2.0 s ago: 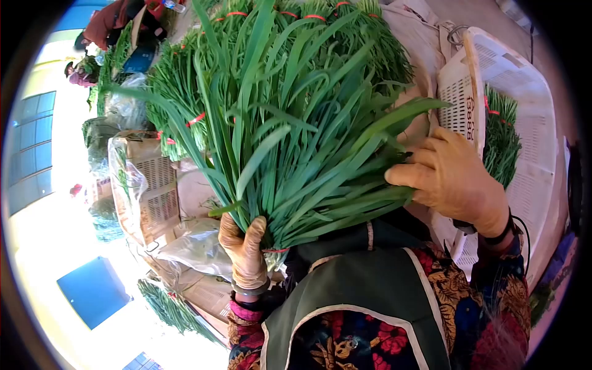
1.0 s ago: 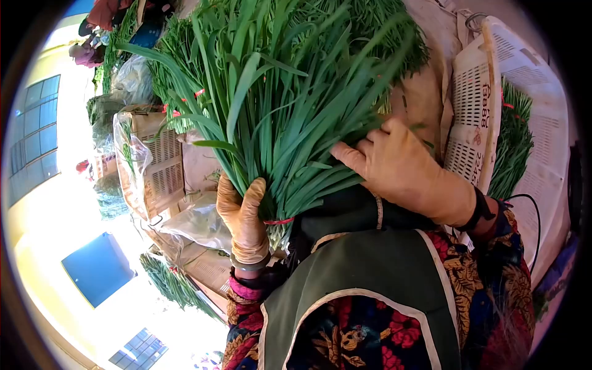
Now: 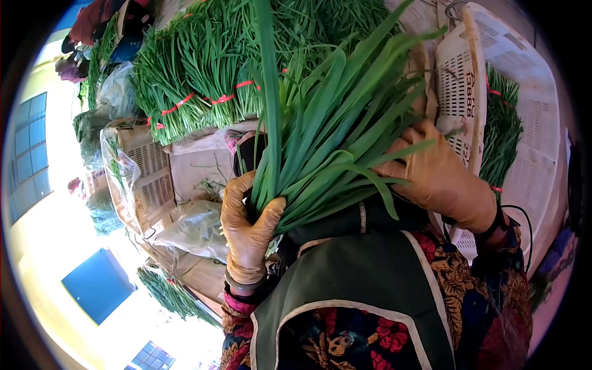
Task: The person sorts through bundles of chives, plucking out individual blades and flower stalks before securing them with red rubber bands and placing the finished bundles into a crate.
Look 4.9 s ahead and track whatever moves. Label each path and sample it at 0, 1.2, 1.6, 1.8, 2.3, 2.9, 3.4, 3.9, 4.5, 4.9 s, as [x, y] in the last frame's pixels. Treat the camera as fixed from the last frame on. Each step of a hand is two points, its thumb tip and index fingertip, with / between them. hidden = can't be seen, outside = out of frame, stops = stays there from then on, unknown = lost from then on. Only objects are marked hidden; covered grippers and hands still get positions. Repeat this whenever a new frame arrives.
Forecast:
chive bundle with red band: [319, 143] [321, 158] [325, 155] [322, 156] [291, 128] [277, 94] [250, 36] [498, 90] [525, 153] [514, 136]
left hand: [283, 202]/[258, 176] [288, 197]/[243, 155] [293, 191]/[262, 153] [289, 183]/[277, 150] [259, 167]/[236, 143] [259, 158]/[219, 125] [218, 58]/[199, 33] [146, 28]/[167, 13] [270, 46]/[275, 43] [301, 67]/[301, 64]
right hand: [386, 178]/[379, 163] [423, 176]/[408, 121] [374, 204]/[347, 193] [378, 202]/[352, 193] [366, 232]/[353, 213] [287, 156]/[278, 126] [268, 116]/[250, 76] unknown

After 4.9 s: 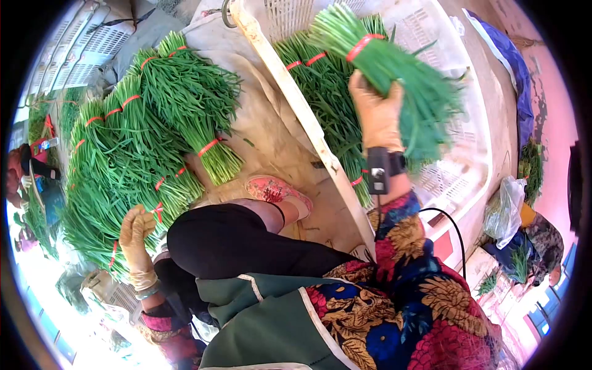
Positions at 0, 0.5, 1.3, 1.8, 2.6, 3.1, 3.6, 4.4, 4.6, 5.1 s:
chive bundle with red band: [393, 76] [355, 76] [375, 92] [368, 74] hidden hidden hidden hidden hidden hidden
chive bundle with red band: [199, 79] [199, 79] [199, 79] [199, 79] [183, 79] [177, 91] [125, 169] [129, 276] [129, 269] [137, 259]
left hand: [138, 217]/[140, 208] [154, 233]/[152, 224] [164, 239]/[159, 228] [171, 246]/[164, 233] [158, 272]/[145, 257] [156, 273]/[141, 259] [108, 261]/[113, 233] [124, 312]/[118, 294] [126, 305]/[121, 288] [128, 299]/[124, 289]
right hand: [398, 78]/[386, 66] [326, 79]/[328, 69] [333, 69]/[343, 38] [295, 71]/[315, 54] [151, 87]/[166, 58] [144, 81]/[152, 81] [95, 198]/[91, 174] [104, 271]/[96, 267] [100, 267]/[94, 262] [91, 296]/[79, 292]

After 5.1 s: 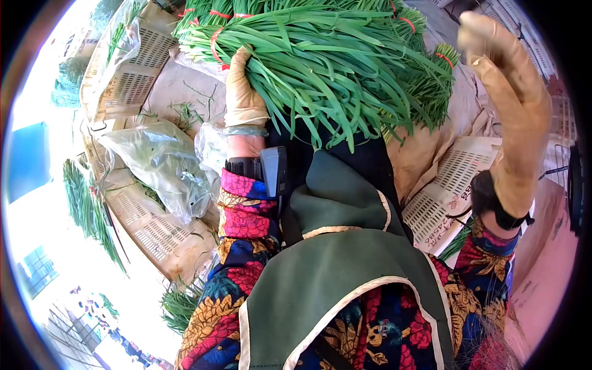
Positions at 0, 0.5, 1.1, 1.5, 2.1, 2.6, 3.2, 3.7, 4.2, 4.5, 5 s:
chive bundle with red band: [301, 60] [295, 56] [297, 62] [298, 67] [301, 57] [295, 55] [293, 54] [306, 53] stops
left hand: [242, 49]/[253, 40] [253, 42]/[259, 34] [257, 44]/[266, 36] [258, 43]/[265, 36] [256, 25]/[266, 18] [246, 26]/[261, 16] [248, 32]/[262, 25] [264, 24]/[280, 17] [272, 23]/[285, 16] [271, 23]/[283, 16] [260, 26]/[275, 18]
right hand: [467, 65]/[456, 27] [338, 76]/[345, 67] [382, 88]/[372, 92] [368, 85]/[368, 87] [352, 109]/[340, 95] [365, 115]/[359, 116] [416, 148]/[404, 128] [402, 99]/[390, 79] [380, 84]/[389, 72] [380, 84]/[389, 74] [410, 106]/[416, 102]

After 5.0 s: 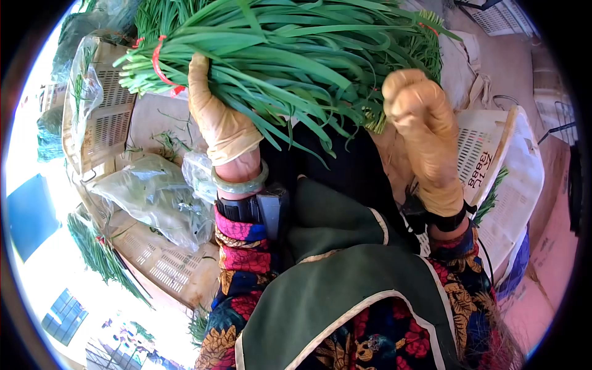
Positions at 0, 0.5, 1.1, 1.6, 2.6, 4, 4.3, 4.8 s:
chive bundle with red band: [264, 63] [259, 62] [365, 39] [351, 65] [318, 67] [283, 23] [316, 38] [340, 67]
left hand: [195, 57]/[212, 40] [183, 66]/[199, 45] outside outside [252, 30]/[256, 25] [239, 13]/[236, 4] [266, 1]/outside [260, 25]/[269, 21]
right hand: [393, 118]/[399, 113] [435, 146]/[430, 131] outside [316, 41]/outside [375, 47]/[359, 11] [350, 41]/outside [333, 32]/outside [346, 27]/outside

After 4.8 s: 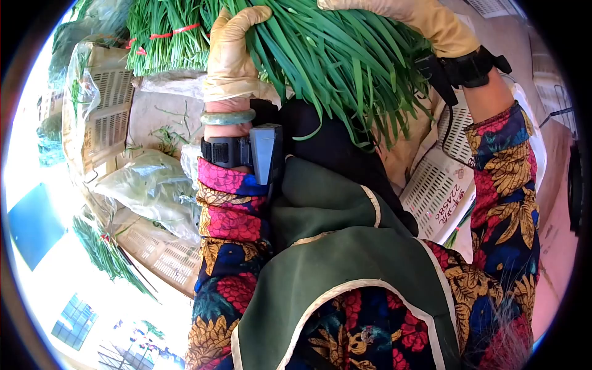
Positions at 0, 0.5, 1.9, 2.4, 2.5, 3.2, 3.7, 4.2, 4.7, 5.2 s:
chive bundle with red band: [319, 46] [305, 36] outside outside outside outside outside outside outside [281, 3]
left hand: [239, 14]/[247, 10] [244, 19]/[249, 15] outside outside outside outside outside [263, 2]/outside outside [282, 3]/outside
right hand: [318, 6]/outside [333, 32]/outside outside outside outside outside outside outside outside outside

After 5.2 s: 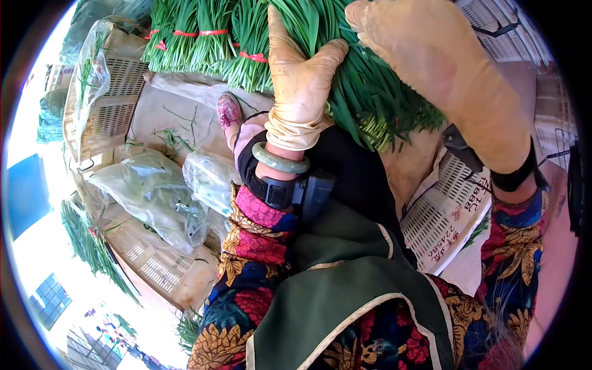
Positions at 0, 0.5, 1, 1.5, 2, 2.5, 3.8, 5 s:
chive bundle with red band: [342, 42] [367, 56] [341, 33] [333, 27] [330, 22] [325, 32] [332, 22] [372, 43]
left hand: [345, 42]/outside [352, 54]/[328, 2] [329, 44]/[313, 19] [333, 43]/[297, 11] [339, 46]/[282, 5] [333, 47]/[290, 16] [334, 49]/[273, 11] [353, 62]/[319, 1]
right hand: [374, 46]/[374, 39] outside [360, 64]/[368, 42] [377, 29]/[369, 15] [349, 39]/[354, 21] [351, 39]/[349, 25] [351, 42]/[359, 47] outside/[413, 13]

